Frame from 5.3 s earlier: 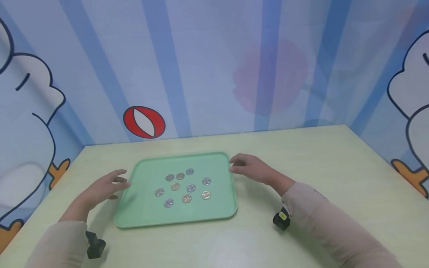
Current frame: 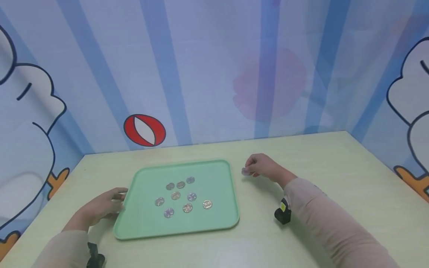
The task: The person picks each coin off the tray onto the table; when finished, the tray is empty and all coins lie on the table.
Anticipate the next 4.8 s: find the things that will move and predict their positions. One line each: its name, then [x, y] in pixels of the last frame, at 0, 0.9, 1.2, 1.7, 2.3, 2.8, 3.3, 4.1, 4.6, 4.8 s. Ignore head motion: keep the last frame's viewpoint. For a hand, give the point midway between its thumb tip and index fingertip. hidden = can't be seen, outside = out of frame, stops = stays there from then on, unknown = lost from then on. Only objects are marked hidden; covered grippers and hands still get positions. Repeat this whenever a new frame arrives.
right hand: [243, 166] [244, 167] [244, 167] [244, 169] [244, 165] [232, 167] [222, 173] [211, 191] [209, 197] [208, 197]

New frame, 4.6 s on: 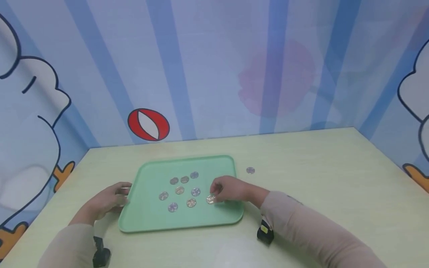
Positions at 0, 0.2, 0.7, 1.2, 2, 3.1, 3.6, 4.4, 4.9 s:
gold coin: [210, 199] [210, 199] [211, 199] [212, 201] [211, 193] [237, 178] [251, 170] [266, 168] [269, 167]
right hand: [213, 193] [212, 193] [211, 194] [212, 193] [212, 186] [235, 172] [250, 166] [261, 164] [265, 163]

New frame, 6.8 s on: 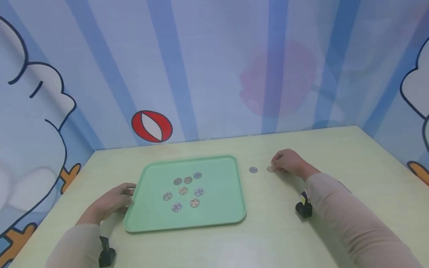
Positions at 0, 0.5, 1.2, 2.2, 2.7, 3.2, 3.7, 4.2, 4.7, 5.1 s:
right hand: [267, 161] [258, 160] [236, 165] [215, 179] [204, 182] [200, 183] [200, 187] [202, 187] [204, 184] [203, 183]

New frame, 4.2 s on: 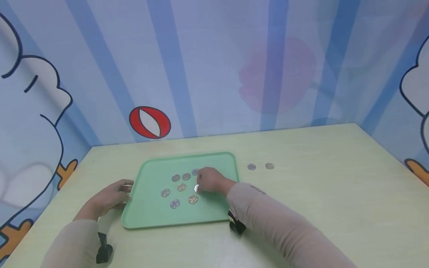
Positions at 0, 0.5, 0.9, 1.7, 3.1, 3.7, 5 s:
silver coin: [198, 188] [200, 187] [201, 187] [214, 181] [261, 166] [279, 164] [287, 164]
right hand: [200, 185] [202, 181] [202, 181] [215, 174] [259, 162] [275, 160] [281, 159]

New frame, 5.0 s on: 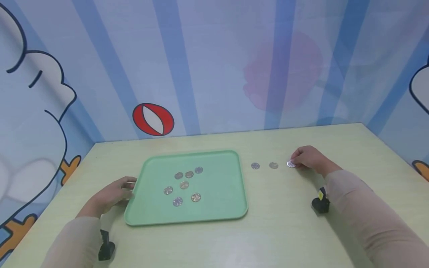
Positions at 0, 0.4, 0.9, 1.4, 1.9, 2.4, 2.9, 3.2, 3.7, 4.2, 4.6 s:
right hand: [285, 159] [286, 159] [286, 158] [278, 155] [257, 162] [237, 165] [219, 175] [211, 181] [201, 187] [197, 191] [197, 193]

